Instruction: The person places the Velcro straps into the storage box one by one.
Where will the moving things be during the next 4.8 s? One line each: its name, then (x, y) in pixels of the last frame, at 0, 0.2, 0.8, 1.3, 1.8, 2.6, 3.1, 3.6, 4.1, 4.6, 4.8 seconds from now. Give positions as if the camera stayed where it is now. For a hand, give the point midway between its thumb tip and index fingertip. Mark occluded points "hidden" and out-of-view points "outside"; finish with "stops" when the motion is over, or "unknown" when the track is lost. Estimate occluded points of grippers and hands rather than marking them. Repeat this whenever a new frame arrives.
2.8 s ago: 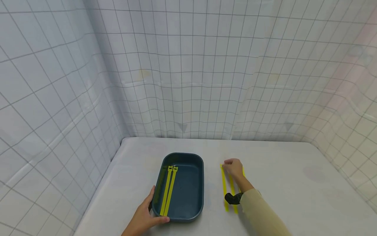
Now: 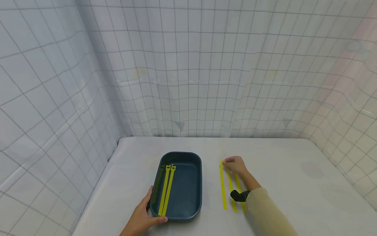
yellow Velcro strap: (223, 186) (223, 186) (222, 185) (223, 184) (226, 183) (228, 183) (229, 183) (228, 172) (212, 164) (196, 174) (189, 180)
right hand: (217, 163) (218, 162) (219, 161) (220, 159) (222, 158) (226, 160) (228, 160) (229, 150) (215, 145) (196, 154) (190, 158)

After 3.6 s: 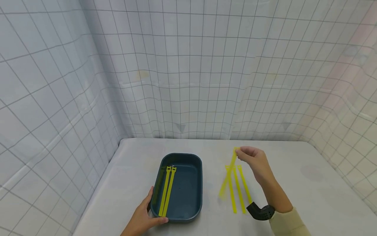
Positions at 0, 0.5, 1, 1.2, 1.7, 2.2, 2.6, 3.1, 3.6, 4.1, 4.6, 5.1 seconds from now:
yellow Velcro strap: (229, 173) (212, 165) (196, 175) (190, 180) (180, 190) (179, 190) (178, 190) (175, 191) stops
right hand: (229, 151) (215, 146) (197, 155) (191, 159) (181, 165) (179, 165) (178, 165) (174, 165) stops

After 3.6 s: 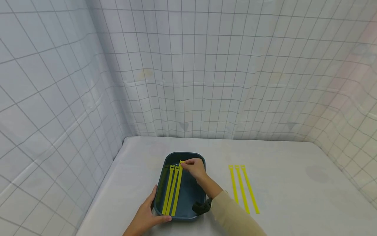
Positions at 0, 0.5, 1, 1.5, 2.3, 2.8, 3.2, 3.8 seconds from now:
right hand: (176, 164) (175, 164) (175, 164) (175, 166) (176, 168) (177, 168) (176, 165) (189, 157)

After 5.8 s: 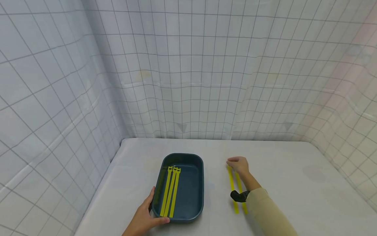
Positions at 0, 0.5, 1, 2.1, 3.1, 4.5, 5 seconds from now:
right hand: (222, 161) (224, 163) (223, 165) (224, 167) (227, 164) (235, 162) (236, 163)

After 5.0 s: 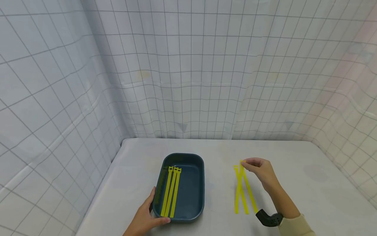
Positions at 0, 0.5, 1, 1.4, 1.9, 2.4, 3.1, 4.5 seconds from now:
yellow Velcro strap: (239, 187) (240, 185) (238, 171) (223, 163) (199, 178) (188, 188) (183, 192) (181, 190)
right hand: (236, 163) (239, 162) (241, 152) (227, 144) (199, 157) (188, 166) (182, 167) (179, 165)

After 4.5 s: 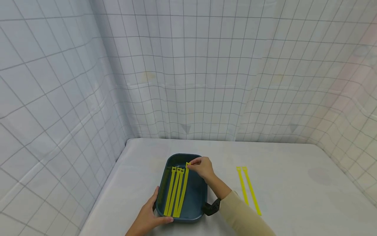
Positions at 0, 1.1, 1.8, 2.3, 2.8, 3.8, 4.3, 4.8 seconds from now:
right hand: (182, 165) (182, 167) (183, 170) (186, 168) (182, 165) (205, 159) (217, 165) (228, 168)

